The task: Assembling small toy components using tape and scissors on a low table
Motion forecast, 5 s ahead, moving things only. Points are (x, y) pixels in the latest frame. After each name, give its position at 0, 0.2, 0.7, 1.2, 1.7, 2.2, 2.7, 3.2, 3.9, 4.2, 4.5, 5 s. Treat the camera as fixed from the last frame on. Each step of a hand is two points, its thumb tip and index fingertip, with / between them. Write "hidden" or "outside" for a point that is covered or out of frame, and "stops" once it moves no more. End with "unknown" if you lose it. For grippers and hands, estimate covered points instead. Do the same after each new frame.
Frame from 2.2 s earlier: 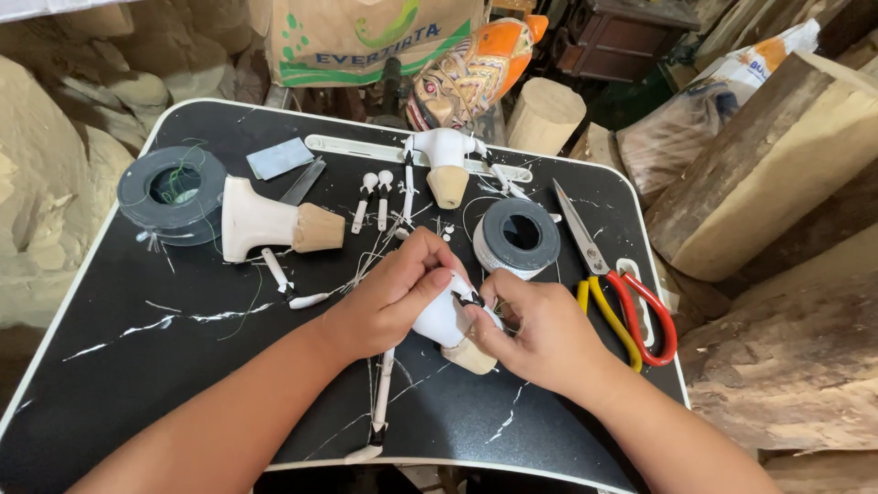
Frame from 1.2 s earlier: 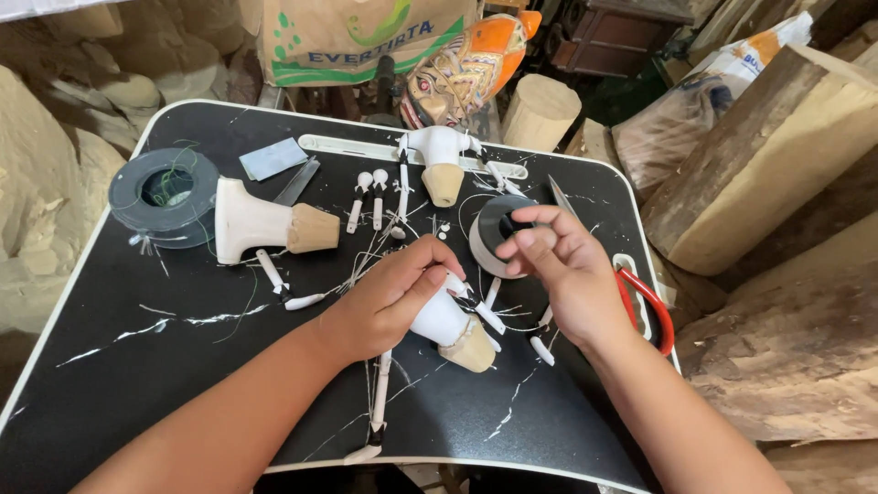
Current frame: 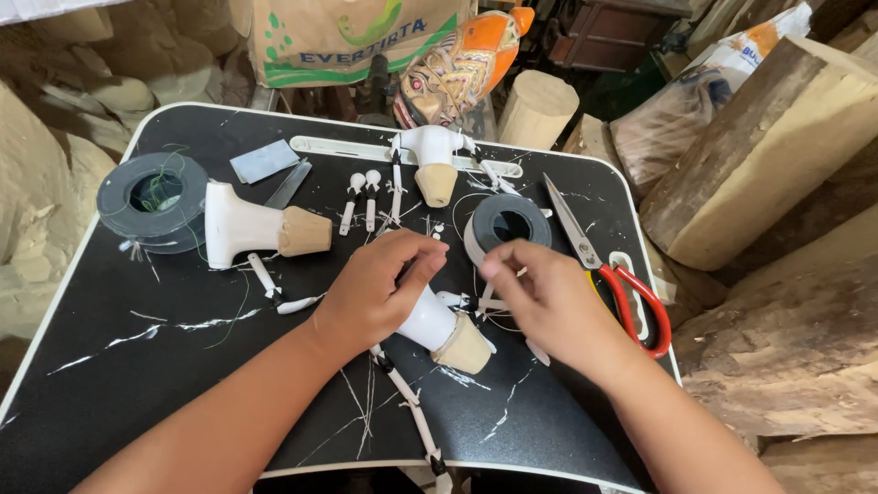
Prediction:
left hand: (439, 255)/(446, 251) (445, 266)/(453, 250) (467, 297)/(466, 304) (451, 275)/(450, 290) (465, 316)/(428, 339) (464, 312)/(467, 314) (461, 312)/(467, 318) (450, 298)/(463, 290) (457, 310)/(449, 282) (456, 307)/(444, 280) (460, 312)/(454, 288) (466, 318)/(467, 308)
right hand: (491, 269)/(485, 268) (534, 245)/(471, 280) (517, 304)/(442, 318) (483, 277)/(476, 292) (457, 314)/(468, 304) (488, 279)/(494, 244) (491, 274)/(497, 266) (503, 265)/(507, 261) (457, 320)/(498, 227) (460, 304)/(459, 287) (465, 302)/(464, 297) (470, 303)/(466, 295)

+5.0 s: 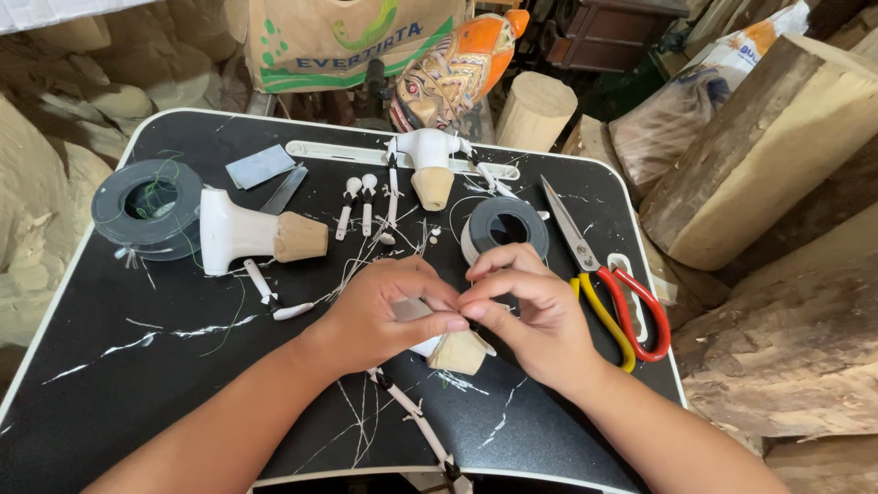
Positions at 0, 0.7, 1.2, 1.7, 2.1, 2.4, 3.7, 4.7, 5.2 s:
white puppet torso with wooden base and jointed arms: (434, 340) (434, 340) (434, 340) (434, 340) (434, 340) (434, 340) (434, 340) (419, 336) (429, 310)
left hand: (463, 321)/(464, 311) (454, 293)/(451, 286) (456, 300)/(451, 297) (449, 293)/(445, 291) (448, 294)/(445, 293) (451, 298)/(446, 300) (448, 301)/(449, 288) (416, 284)/(406, 273) (426, 267)/(423, 223)
right hand: (467, 307)/(463, 298) (458, 308)/(449, 278) (449, 312)/(457, 291) (459, 296)/(458, 303) (446, 314)/(465, 276) (474, 292)/(456, 298) (468, 289)/(468, 295) (487, 305)/(482, 312) (485, 290)/(478, 290)

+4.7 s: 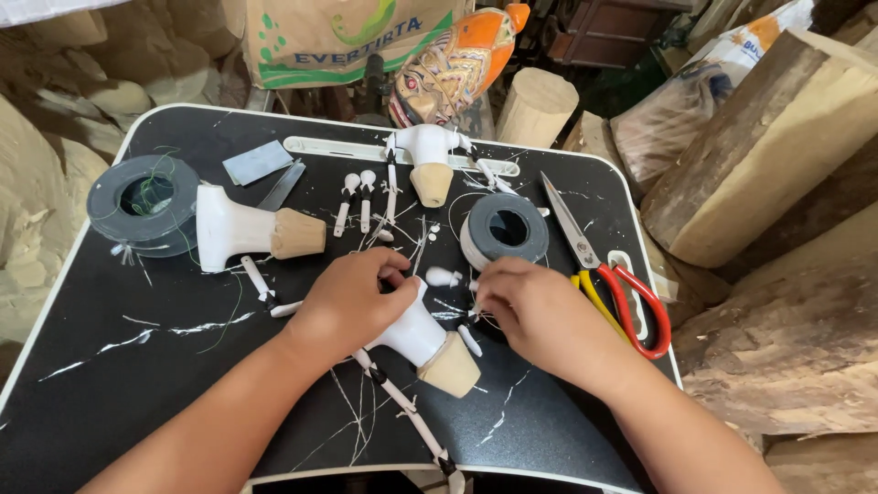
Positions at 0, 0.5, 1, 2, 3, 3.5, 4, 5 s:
white puppet torso with wooden base and jointed arms: (417, 333) (428, 310) (433, 309) (452, 335) stops
left hand: (414, 281)/(404, 270) (425, 264)/(422, 220) (436, 269)/(446, 251) (459, 310)/(469, 292) (460, 309)/(466, 294) (449, 290)/(459, 280) (442, 286)/(456, 271) (440, 290)/(464, 280)
right hand: (486, 302)/(481, 309) (484, 287)/(476, 287) (487, 315)/(481, 324) (506, 294)/(484, 293) (481, 306)/(487, 299) (494, 262)/(490, 267) (476, 282)/(475, 283) (481, 272)/(484, 284)

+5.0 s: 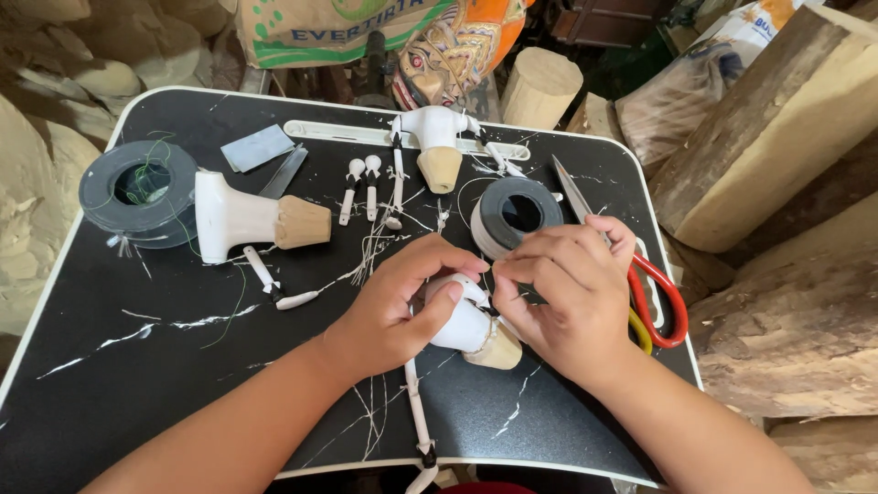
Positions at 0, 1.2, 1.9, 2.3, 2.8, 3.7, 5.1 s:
left hand: (455, 283)/(481, 273) (456, 287)/(482, 263) (469, 288)/(478, 275) (471, 289)/(473, 295) (476, 308)/(478, 260) (480, 319)/(473, 285) (467, 303)/(466, 293)
right hand: (499, 264)/(501, 276) (499, 276)/(502, 281) (486, 277)/(486, 288) (487, 290)/(481, 286) (498, 281)/(498, 282) (484, 296)/(488, 303) (498, 286)/(484, 294)

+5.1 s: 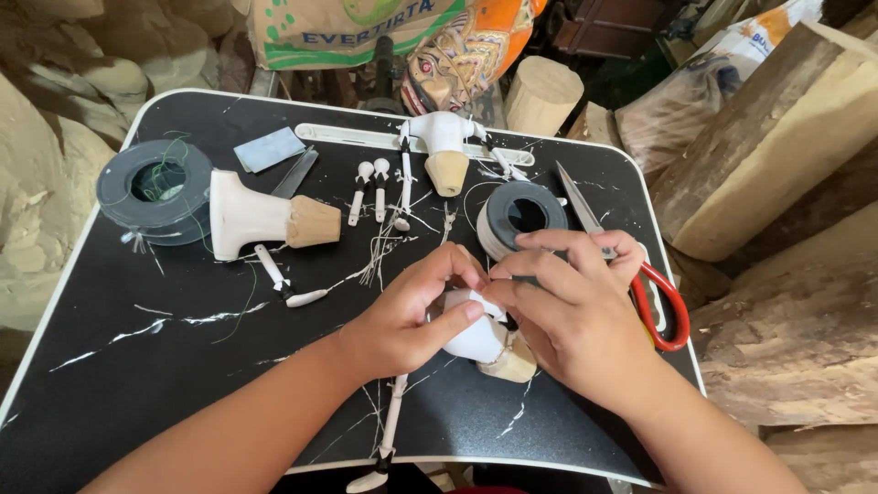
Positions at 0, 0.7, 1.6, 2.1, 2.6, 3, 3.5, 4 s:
right hand: (509, 286)/(495, 294) (502, 302)/(489, 303) (526, 324)/(532, 189) (497, 310)/(490, 282) (490, 326)/(484, 277) (488, 301)/(483, 292) (486, 299)/(487, 289) (496, 306)/(499, 274)

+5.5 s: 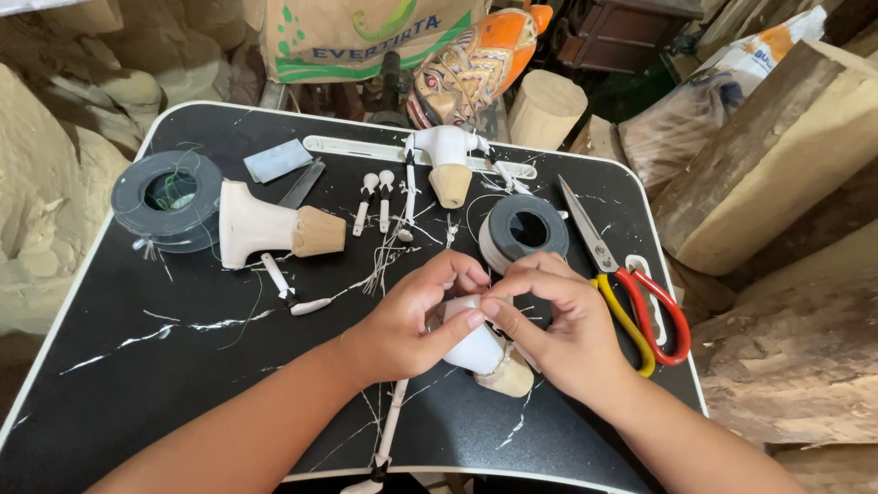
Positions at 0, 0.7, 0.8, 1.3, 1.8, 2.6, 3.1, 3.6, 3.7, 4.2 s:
left hand: (479, 319)/(485, 285) (476, 318)/(482, 279) (477, 320)/(484, 283) (479, 316)/(485, 284) (463, 291)/(479, 271) (436, 325)/(420, 337) (447, 322)/(449, 325) (451, 295)/(448, 296) (452, 277)/(455, 275) (488, 301)/(500, 281)
right hand: (483, 308)/(483, 299) (486, 303)/(484, 303) (487, 306)/(483, 302) (487, 313)/(484, 305) (484, 310)/(478, 304) (483, 313)/(478, 308) (487, 309)/(484, 305) (487, 284)/(485, 277) stops

